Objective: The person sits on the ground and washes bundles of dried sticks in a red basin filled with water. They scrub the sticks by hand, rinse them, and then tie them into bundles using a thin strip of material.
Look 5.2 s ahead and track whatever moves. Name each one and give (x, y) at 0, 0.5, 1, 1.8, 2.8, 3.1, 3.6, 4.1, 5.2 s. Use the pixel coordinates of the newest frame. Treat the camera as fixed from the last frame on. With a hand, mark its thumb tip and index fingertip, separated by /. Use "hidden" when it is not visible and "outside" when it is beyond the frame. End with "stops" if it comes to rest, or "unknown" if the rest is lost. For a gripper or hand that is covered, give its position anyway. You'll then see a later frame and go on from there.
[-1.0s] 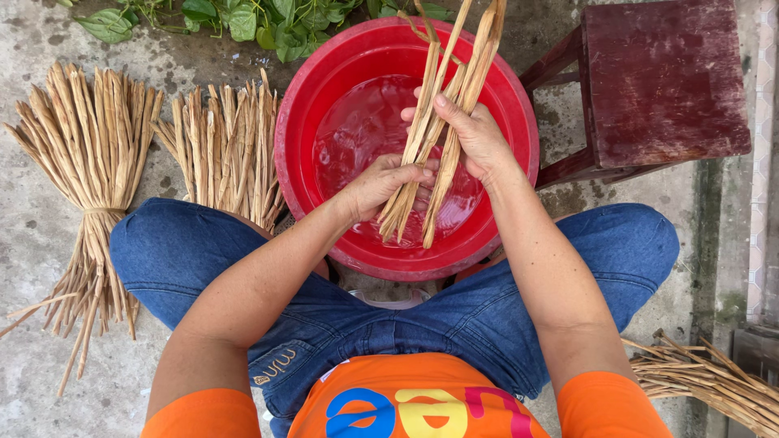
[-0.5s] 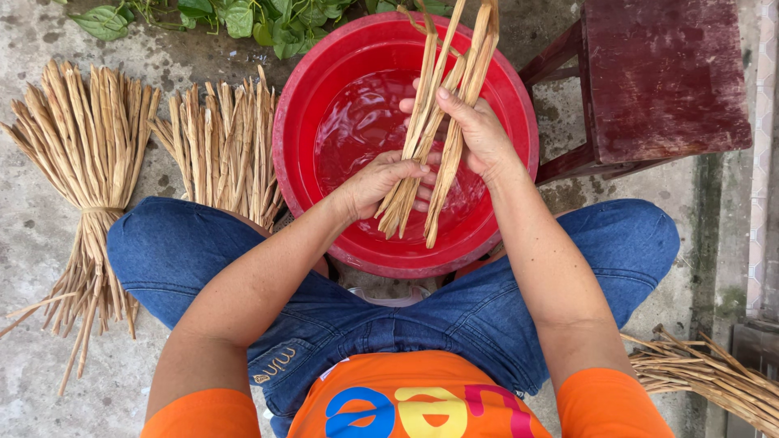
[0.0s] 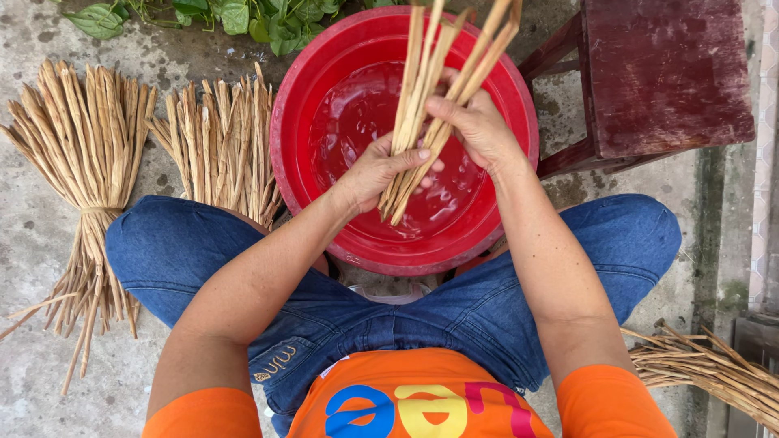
small bunch of dried sticks: (436, 97) (425, 92) (434, 97) (449, 101) (483, 106) (496, 95) (453, 118) (452, 176) (460, 82)
left hand: (425, 150)/(433, 140) (416, 139)/(426, 128) (424, 148)/(425, 146) (427, 159)/(430, 163) (457, 190)/(457, 187) (439, 185)/(443, 191) (401, 192)/(400, 177) (386, 229)/(385, 219) (470, 160)/(468, 159)
right hand: (429, 101)/(423, 77) (422, 112)/(423, 81) (463, 72)/(465, 78) (502, 59)/(481, 65) (503, 58)/(494, 57) (540, 52)/(509, 56) (437, 110)/(435, 113) (436, 179)/(438, 175) (447, 125)/(456, 137)

